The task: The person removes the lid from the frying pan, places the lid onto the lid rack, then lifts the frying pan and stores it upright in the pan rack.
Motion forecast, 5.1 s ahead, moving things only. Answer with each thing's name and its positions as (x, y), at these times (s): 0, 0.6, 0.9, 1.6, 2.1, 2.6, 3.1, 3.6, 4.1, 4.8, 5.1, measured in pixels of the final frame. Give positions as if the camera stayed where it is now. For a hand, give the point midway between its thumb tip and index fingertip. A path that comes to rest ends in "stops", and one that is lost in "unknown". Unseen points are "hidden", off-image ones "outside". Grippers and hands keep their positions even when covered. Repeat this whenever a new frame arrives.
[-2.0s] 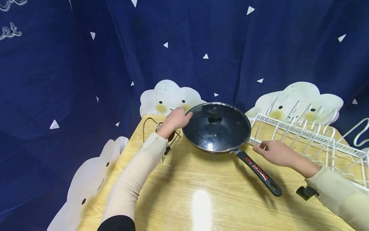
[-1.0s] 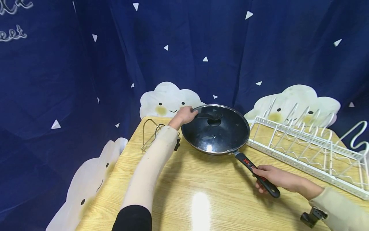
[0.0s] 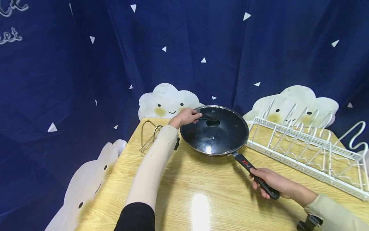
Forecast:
left hand: (202, 117) (201, 119) (201, 120) (202, 120) (204, 121) (205, 121) (208, 122) (210, 123) stops

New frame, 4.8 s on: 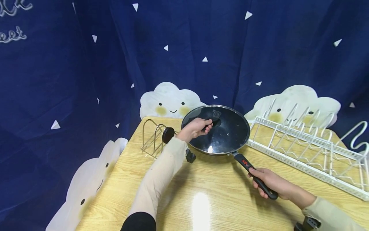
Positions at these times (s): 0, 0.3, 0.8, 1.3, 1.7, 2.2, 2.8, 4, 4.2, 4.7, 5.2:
glass lid with black handle: (216, 129) (215, 128) (213, 124) (208, 115) (202, 105) (189, 95) (169, 87) (140, 88) (139, 87) (136, 89) (136, 94)
left hand: (214, 123) (214, 123) (211, 122) (207, 119) (202, 116) (192, 114) (175, 111) (149, 112) (150, 112) (147, 111) (147, 114)
right hand: (249, 174) (250, 173) (251, 169) (253, 161) (250, 154) (239, 147) (213, 145) (173, 132) (169, 133) (166, 132) (166, 133)

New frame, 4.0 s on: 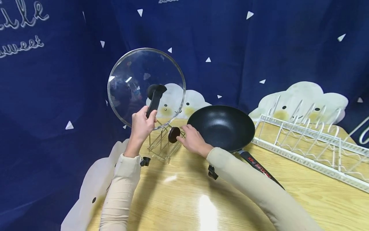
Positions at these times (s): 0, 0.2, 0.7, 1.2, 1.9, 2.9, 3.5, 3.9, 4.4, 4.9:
glass lid with black handle: (146, 89) (145, 89) (143, 90) (143, 96) (145, 108) (148, 116) (148, 120) stops
left hand: (156, 112) (156, 112) (154, 112) (154, 114) (154, 123) (155, 127) stops

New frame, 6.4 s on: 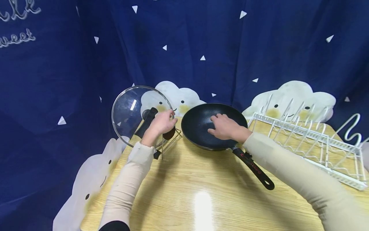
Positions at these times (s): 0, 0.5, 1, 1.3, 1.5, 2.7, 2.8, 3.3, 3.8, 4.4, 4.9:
left hand: (177, 117) (205, 136) (222, 157) (230, 160) (235, 159) (246, 150) (245, 150) (242, 149) (238, 149) (234, 150) (230, 150)
right hand: (212, 125) (235, 138) (247, 156) (251, 166) (255, 171) (252, 171) (252, 171) (245, 171) (239, 171) (230, 172) (223, 172)

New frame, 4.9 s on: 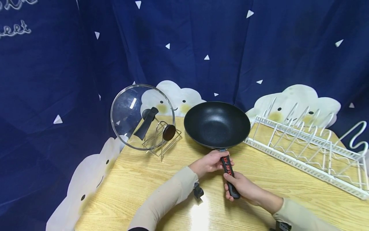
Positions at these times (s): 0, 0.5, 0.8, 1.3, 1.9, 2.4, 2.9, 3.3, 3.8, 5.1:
black frying pan: (217, 127) (217, 127) (217, 127) (218, 127) (218, 127) (218, 127) (217, 124) (217, 119) (216, 113) (214, 103)
left hand: (231, 154) (230, 154) (229, 154) (230, 153) (229, 151) (230, 151) (230, 151) (230, 148) (231, 144) (231, 142)
right hand: (224, 177) (220, 176) (218, 176) (217, 173) (217, 177) (219, 178) (219, 177) (220, 176) (221, 175) (223, 174)

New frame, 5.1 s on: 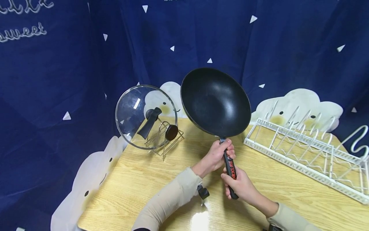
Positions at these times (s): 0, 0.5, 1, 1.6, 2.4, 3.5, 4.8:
black frying pan: (216, 105) (219, 102) (222, 97) (227, 91) (240, 83) (269, 80) (289, 90)
left hand: (232, 143) (236, 142) (242, 141) (247, 141) (253, 140) (265, 144) (283, 151)
right hand: (223, 174) (227, 172) (233, 174) (235, 171) (237, 167) (243, 166) (258, 172)

